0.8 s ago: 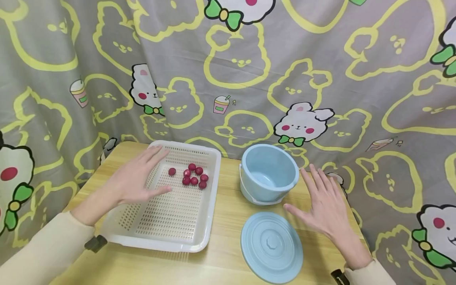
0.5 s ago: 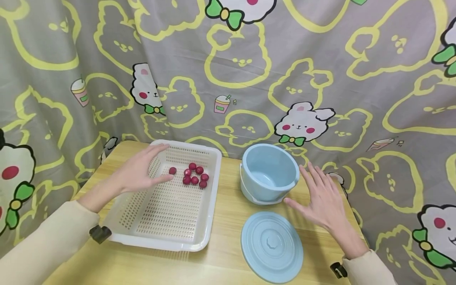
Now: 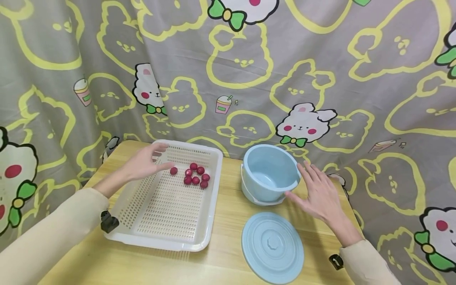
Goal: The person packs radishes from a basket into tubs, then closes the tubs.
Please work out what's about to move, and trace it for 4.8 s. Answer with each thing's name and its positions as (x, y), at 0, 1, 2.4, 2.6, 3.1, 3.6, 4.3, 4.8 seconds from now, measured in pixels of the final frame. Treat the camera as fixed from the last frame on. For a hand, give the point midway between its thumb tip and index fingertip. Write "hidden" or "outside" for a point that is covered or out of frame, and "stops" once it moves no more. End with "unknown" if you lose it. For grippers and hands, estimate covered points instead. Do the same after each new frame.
dark red radish: (174, 171) (174, 171) (174, 171) (175, 171) (176, 165) (180, 154) (195, 147) (211, 144)
left hand: (170, 155) (172, 160) (173, 170) (175, 173) (178, 169) (181, 154) (196, 147) (212, 145)

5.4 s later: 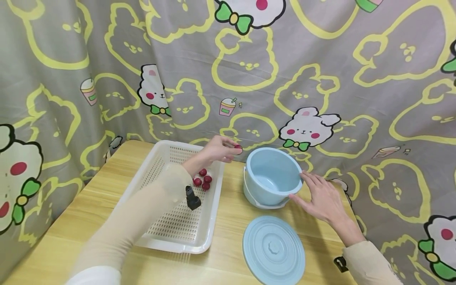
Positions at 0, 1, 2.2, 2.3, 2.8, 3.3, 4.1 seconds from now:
dark red radish: (238, 148) (264, 156) (273, 174) (273, 176) (272, 186) stops
left hand: (241, 149) (266, 158) (276, 165) (276, 164) (272, 159) (256, 153) (217, 150)

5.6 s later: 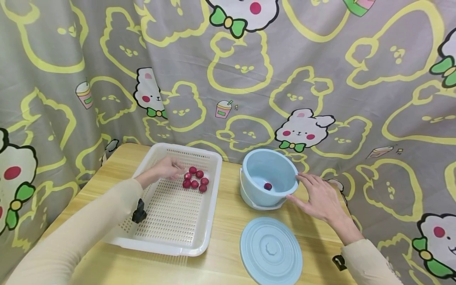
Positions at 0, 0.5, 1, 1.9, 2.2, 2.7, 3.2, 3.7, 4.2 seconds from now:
dark red radish: (187, 184) (187, 184) (187, 184) (187, 184) (186, 180) (188, 175) (199, 168) (211, 162) (225, 158)
left hand: (184, 171) (184, 179) (185, 182) (187, 184) (185, 180) (188, 176) (199, 169) (212, 163) (227, 158)

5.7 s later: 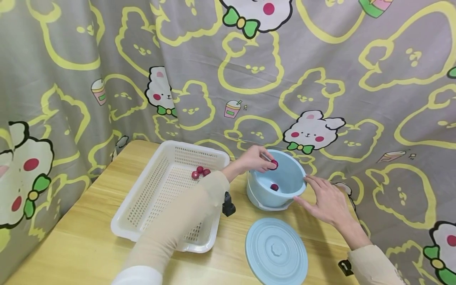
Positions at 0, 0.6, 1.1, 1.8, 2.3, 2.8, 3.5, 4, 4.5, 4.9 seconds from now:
left hand: (275, 165) (281, 172) (280, 171) (278, 169) (260, 158) (242, 151) (211, 150) (201, 159) (198, 166) (195, 170)

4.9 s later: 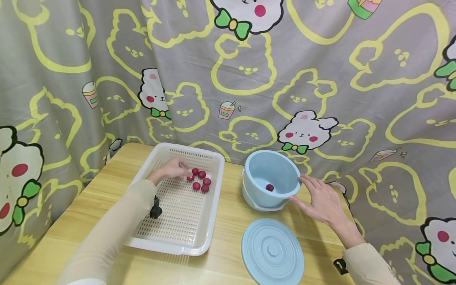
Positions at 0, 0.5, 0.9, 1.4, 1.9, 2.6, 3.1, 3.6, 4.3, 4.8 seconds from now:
red radish with white spot: (190, 177) (190, 178) (190, 178) (191, 178) (189, 171) (192, 164) (200, 163) (211, 163) (231, 162) (242, 162)
left hand: (190, 172) (189, 175) (190, 177) (190, 178) (189, 173) (192, 165) (200, 164) (211, 164) (232, 163) (242, 163)

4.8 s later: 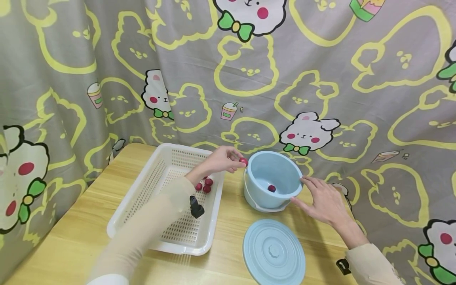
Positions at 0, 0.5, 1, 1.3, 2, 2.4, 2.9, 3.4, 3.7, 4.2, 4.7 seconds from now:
red radish with white spot: (244, 162) (254, 163) (263, 163) (267, 163) (271, 167) (273, 172) (269, 179) (265, 186) stops
left hand: (244, 163) (254, 164) (265, 164) (268, 164) (273, 169) (275, 174) (276, 172) (277, 172) (270, 168) (247, 158) (222, 155)

